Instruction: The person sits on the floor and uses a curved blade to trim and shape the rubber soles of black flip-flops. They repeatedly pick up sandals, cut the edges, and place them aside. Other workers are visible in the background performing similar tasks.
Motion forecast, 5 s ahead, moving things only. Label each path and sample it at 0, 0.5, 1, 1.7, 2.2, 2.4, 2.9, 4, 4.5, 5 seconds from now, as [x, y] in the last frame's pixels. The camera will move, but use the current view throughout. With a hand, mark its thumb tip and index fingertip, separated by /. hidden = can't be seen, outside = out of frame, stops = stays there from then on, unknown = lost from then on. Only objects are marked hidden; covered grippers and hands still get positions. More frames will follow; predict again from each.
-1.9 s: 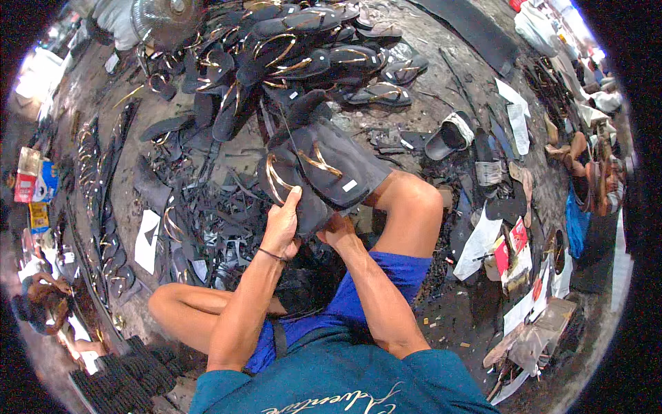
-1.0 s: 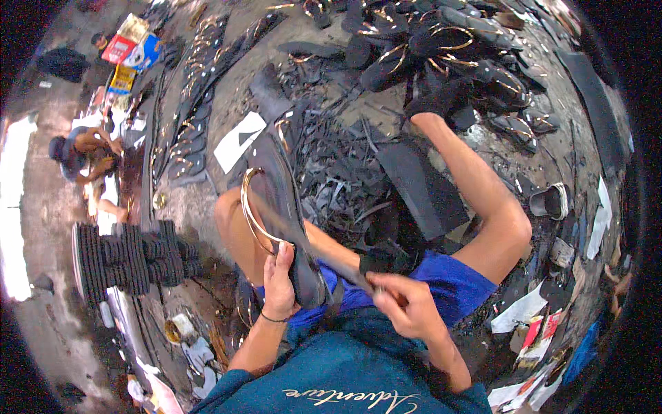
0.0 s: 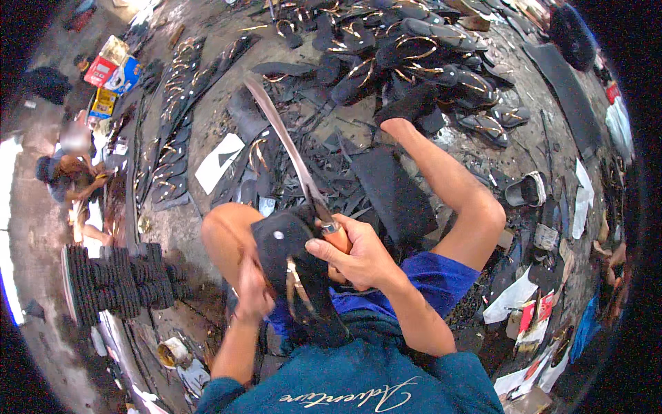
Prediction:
long curved knife: [295, 157] [307, 294] [308, 164] [314, 309] [254, 277] [282, 187] [351, 262] [297, 229] [296, 280] [277, 234]
black flip-flop with gold straps: [298, 274] [266, 286] [268, 270] [268, 313] [282, 318] [268, 262] [276, 221] [255, 284] [263, 310] [278, 313]
left hand: [275, 256]/[282, 243] [215, 224]/[237, 217] [248, 227]/[242, 206] [285, 319]/[277, 294] [309, 333]/[301, 296] [294, 348]/[291, 312] [269, 215]/[287, 202] [234, 229]/[247, 220] [266, 275]/[274, 267] [285, 291]/[294, 257]
right hand: [312, 242]/[316, 228] [353, 328]/[351, 310] [324, 219]/[320, 202] [386, 325]/[380, 304] [334, 303]/[315, 275] [349, 276]/[332, 248] [384, 308]/[391, 286] [354, 282]/[354, 260] [373, 308]/[372, 285] [342, 238]/[331, 219]

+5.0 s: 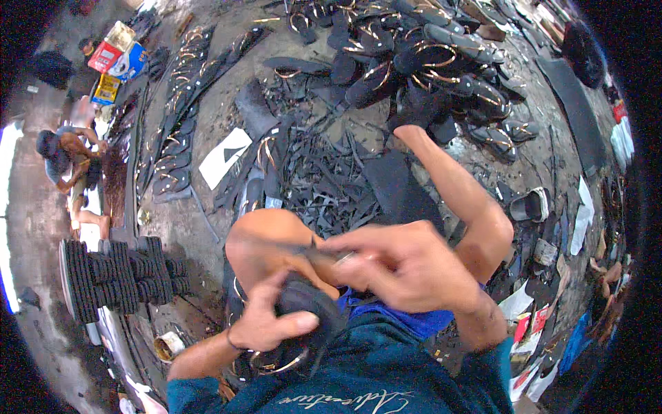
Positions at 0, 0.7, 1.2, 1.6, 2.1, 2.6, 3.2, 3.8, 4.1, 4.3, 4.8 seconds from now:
long curved knife: [300, 250] [367, 272] [337, 288] [338, 217] [379, 158] [366, 214] [392, 244] [466, 243] [514, 247] [492, 246] [474, 258]
black flip-flop with gold straps: [295, 326] [307, 229] [289, 254] [301, 239] hidden hidden hidden hidden hidden hidden hidden
black flip-flop with gold straps: [398, 191] [398, 191] [398, 191] [398, 191] [392, 194] [377, 193] [365, 261] [354, 262] [350, 233] [330, 205] [337, 195]
left hand: [304, 306]/[311, 268] [323, 241]/[333, 234] [311, 295]/[318, 279] [326, 292]/[325, 271] [353, 254]/[355, 244] [346, 181]/[343, 176] [346, 243]/[342, 231] [347, 271]/[341, 263] [347, 251]/[350, 246] [331, 231]/[340, 230] [329, 216]/[348, 211]
right hand: [367, 259]/[355, 237] [398, 325]/[406, 307] [373, 328]/[377, 310] [353, 281]/[353, 278] [399, 185]/[409, 180] [370, 223]/[382, 211] [400, 269]/[409, 254] [458, 267]/[452, 268] [492, 277]/[504, 272] [466, 272]/[477, 267] [453, 288]/[467, 278]

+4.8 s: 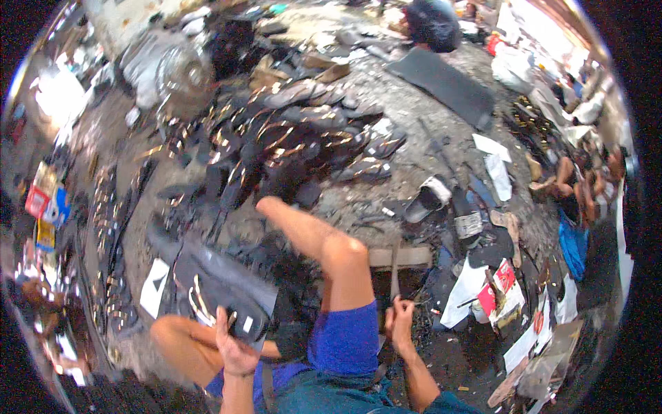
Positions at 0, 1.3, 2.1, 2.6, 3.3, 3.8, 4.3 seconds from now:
long curved knife: [395, 277] [228, 351] [180, 312] [175, 288] [225, 365] [175, 362] [193, 317]
black flip-flop with gold straps: [222, 292] [225, 354] [219, 358] [220, 373] [218, 394] [220, 385] [194, 326]
left hand: [219, 309]/[234, 300] [220, 370]/[236, 357] [215, 373]/[235, 365] [192, 345]/[196, 338] [202, 367]/[208, 361] [229, 373]/[228, 355] [192, 329]/[208, 316]
right hand: [392, 313]/[398, 297] [284, 377]/[280, 364] [231, 333]/[233, 329] [218, 331]/[214, 316] [280, 366]/[268, 351] [227, 352]/[210, 340] [260, 346]/[244, 318]

